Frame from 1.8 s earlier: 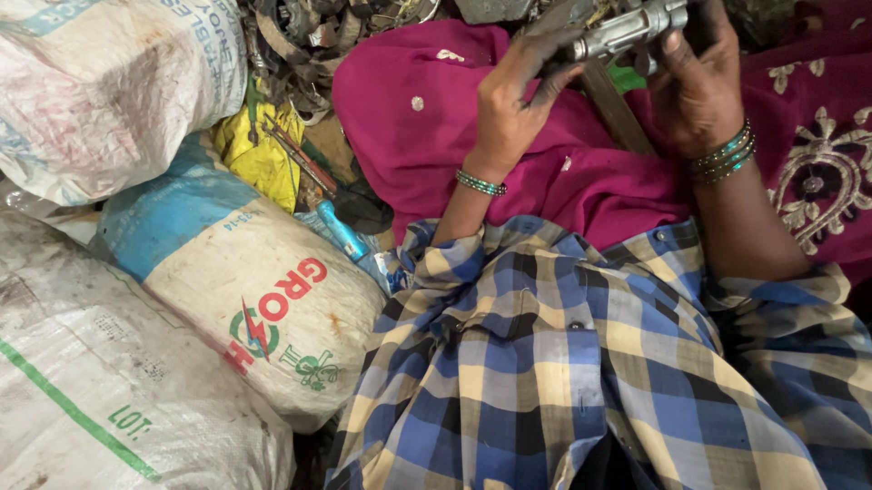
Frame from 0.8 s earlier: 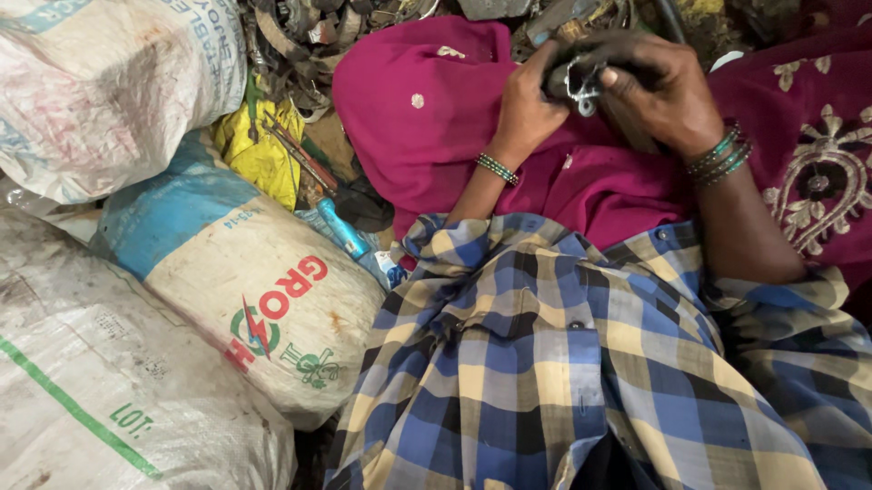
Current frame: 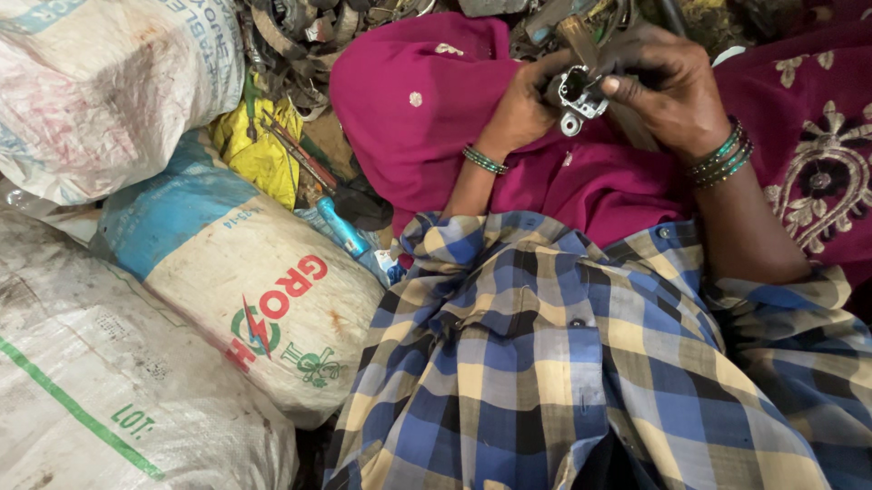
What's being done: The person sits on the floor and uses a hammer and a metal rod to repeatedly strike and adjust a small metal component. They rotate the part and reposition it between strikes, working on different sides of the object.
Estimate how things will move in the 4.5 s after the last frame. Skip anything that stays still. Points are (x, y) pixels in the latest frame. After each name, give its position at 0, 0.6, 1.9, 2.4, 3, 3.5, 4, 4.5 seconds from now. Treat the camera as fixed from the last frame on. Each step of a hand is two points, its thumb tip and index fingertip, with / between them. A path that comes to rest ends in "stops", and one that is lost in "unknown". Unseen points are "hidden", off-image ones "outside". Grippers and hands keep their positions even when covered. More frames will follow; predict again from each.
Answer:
grey cast metal lock housing: (578, 95) (569, 72) (503, 27) (482, 46) (483, 35) (490, 30) (502, 17) (514, 14)
left hand: (579, 89)/(583, 54) (559, 70)/(551, 58) (533, 25)/(525, 29) (500, 16)/(498, 25) (494, 3)/(492, 12) outside/(504, 2) outside/(520, 6) outside
right hand: (602, 89)/(604, 80) (603, 75)/(609, 50) unknown

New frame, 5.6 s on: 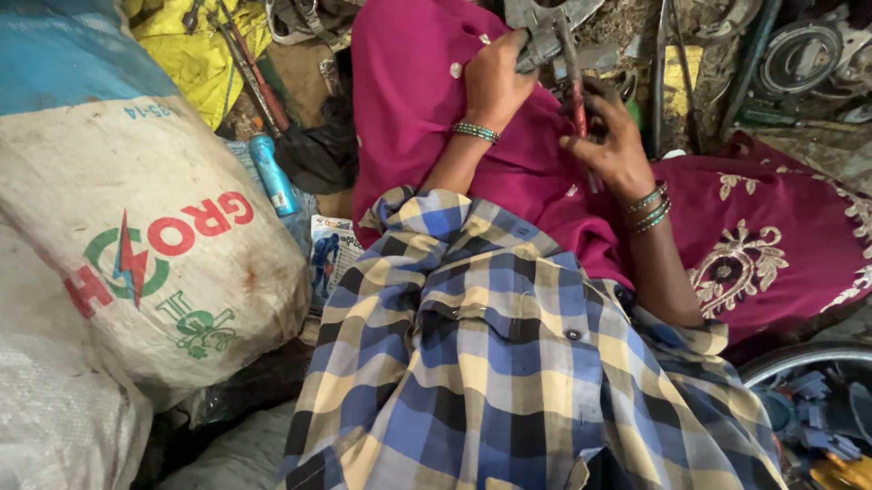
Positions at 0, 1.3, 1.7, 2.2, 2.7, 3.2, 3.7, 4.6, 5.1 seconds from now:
grey cast metal lock housing: (540, 45) (528, 59) (535, 65) (530, 82) (499, 106) (530, 64) (511, 80) (523, 81) (502, 111)
red-handled pliers: (576, 93) (562, 102) (570, 102) (576, 110) (546, 128) (567, 104) (557, 114) (566, 111) (557, 134)
left hand: (539, 59)/(530, 30) (523, 64)/(517, 53) (522, 80)/(517, 71) (538, 113)/(523, 101) (489, 144)/(499, 129) (513, 48)/(512, 31) (511, 79)/(510, 52) (536, 83)/(529, 58) (505, 132)/(513, 106)
right hand: (564, 145)/(575, 103) (554, 166)/(564, 141) (565, 158)/(579, 137) (587, 154)/(606, 127) (565, 175)/(574, 152) (558, 170)/(570, 154) (564, 173)/(583, 152) (578, 156)/(600, 127) (581, 177)/(587, 148)

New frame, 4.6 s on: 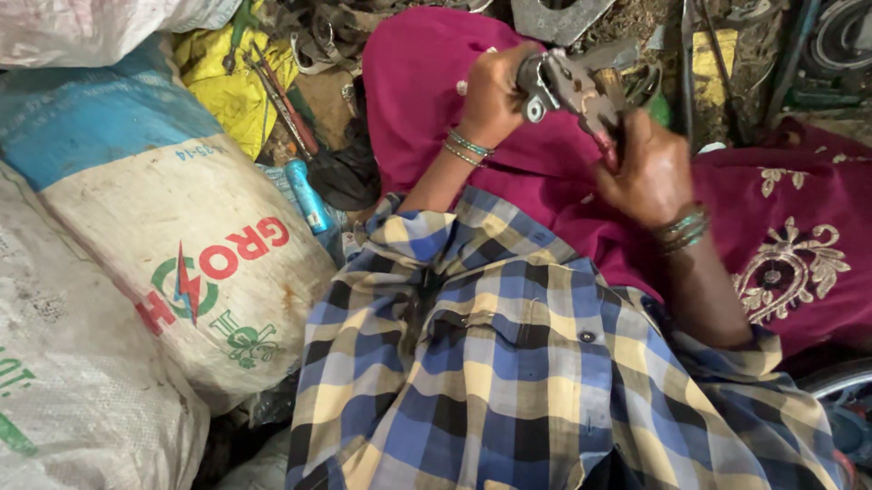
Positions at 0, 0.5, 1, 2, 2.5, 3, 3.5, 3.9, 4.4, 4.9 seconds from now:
grey cast metal lock housing: (540, 84) (522, 116) (517, 99) (525, 147) (525, 85) (537, 70) (518, 114) (567, 119) (530, 76) (502, 85)
red-handled pliers: (589, 109) (583, 133) (574, 126) (588, 152) (573, 110) (578, 105) (576, 136) (606, 154) (629, 125) (591, 170)
left hand: (554, 85)/(544, 61) (527, 136)/(533, 109) (528, 114)/(516, 91) (517, 175)/(533, 128) (518, 91)/(526, 57) (515, 78)/(525, 36) (534, 146)/(512, 110) (559, 135)/(553, 104) (554, 86)/(523, 54) (514, 66)/(504, 39)
right hand: (605, 154)/(626, 123) (611, 175)/(616, 144) (590, 180)/(599, 156) (633, 188)/(632, 152) (587, 172)/(605, 146) (576, 182)/(569, 149) (597, 188)/(610, 148) (612, 170)/(636, 134) (614, 171)/(607, 135) (589, 239)/(561, 185)

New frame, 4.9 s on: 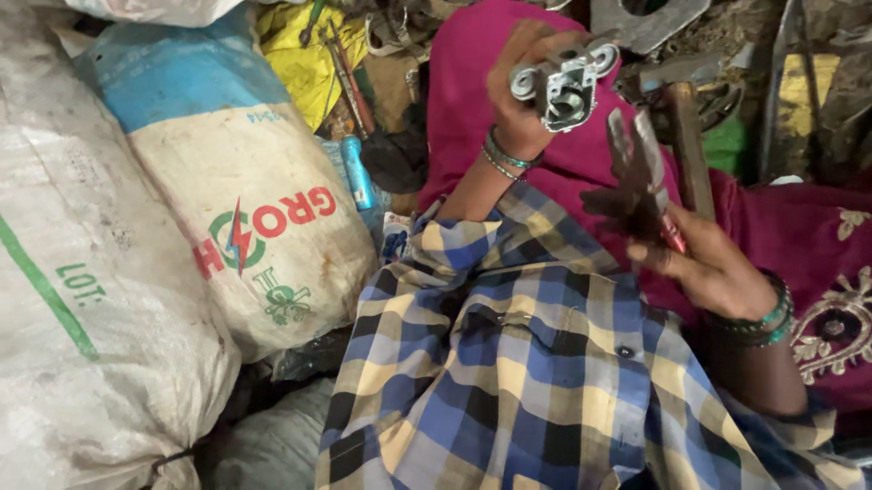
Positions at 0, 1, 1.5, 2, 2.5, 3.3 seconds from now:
grey cast metal lock housing: (565, 86) (583, 85) (566, 75) (562, 78) (559, 62) (553, 73)
red-handled pliers: (646, 184) (674, 170) (649, 180) (633, 181) (689, 190) hidden
left hand: (581, 67)/(575, 39) (600, 89)/(588, 46) (592, 78)/(577, 33) (579, 83)/(567, 41) (571, 84)/(549, 39) (566, 88)/(554, 77)
right hand: (631, 255)/(611, 195) (663, 246)/(673, 240) (648, 252)/(655, 230) (615, 247)/(619, 219) (645, 244)/(655, 228) (843, 107)/(860, 102)

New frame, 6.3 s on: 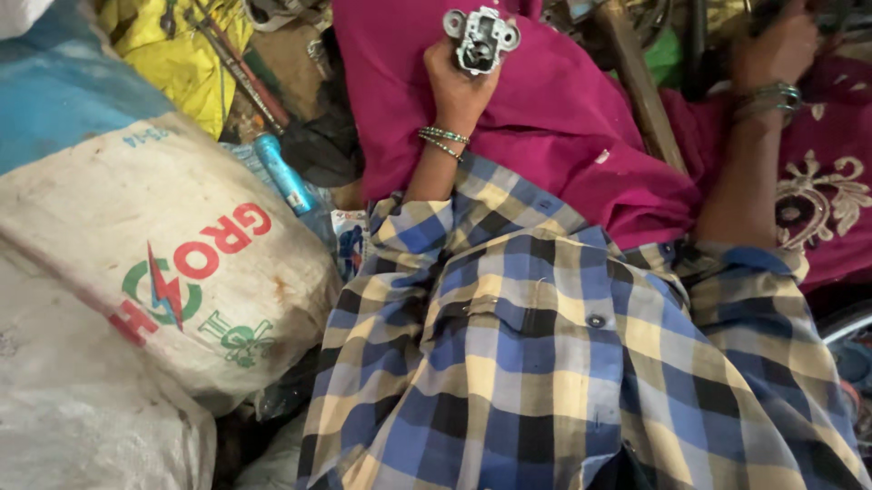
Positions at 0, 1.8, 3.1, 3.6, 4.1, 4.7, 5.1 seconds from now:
grey cast metal lock housing: (480, 39) (439, 43) (434, 42) (445, 13) (419, 47) (446, 85) (447, 100)
long green-handled screwdriver: hidden hidden outside outside (676, 74) (632, 126) (624, 137)
left hand: (504, 43)/(490, 34) (473, 41)/(458, 31) (472, 38)/(454, 36) (471, 18)/(458, 5) (446, 57)/(413, 19) (451, 103)/(430, 81) (451, 118)/(422, 100)

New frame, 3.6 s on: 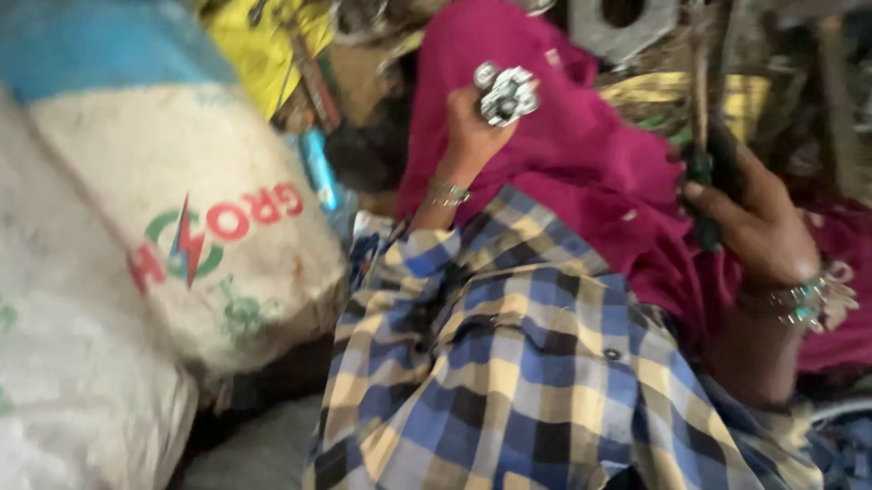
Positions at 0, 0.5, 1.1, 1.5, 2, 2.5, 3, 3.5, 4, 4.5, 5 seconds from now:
grey cast metal lock housing: (505, 95) (484, 113) (495, 142) (493, 152) (490, 166) (492, 205) (486, 213) stops
long green-handled screwdriver: (700, 116) (654, 175) (617, 207) (609, 215) (602, 223) (590, 241) (579, 243) (573, 250) (582, 266) (576, 267) (574, 267)
left hand: (523, 103)/(516, 93) (500, 124)/(485, 94) (495, 155)/(484, 137) (493, 165)/(475, 148) (482, 176)/(473, 163) (474, 210)/(478, 204) (469, 217)/(472, 211) (475, 221)/(471, 214) stops
right hand: (697, 192)/(714, 126) (678, 258)/(689, 220) (655, 264)/(661, 244) (644, 269)/(647, 257) (634, 269)/(633, 266) (617, 257)/(611, 247) (603, 264)/(595, 251) (599, 252)/(597, 268) (604, 268)/(602, 281) (609, 278)/(606, 291) (604, 273)/(605, 291)

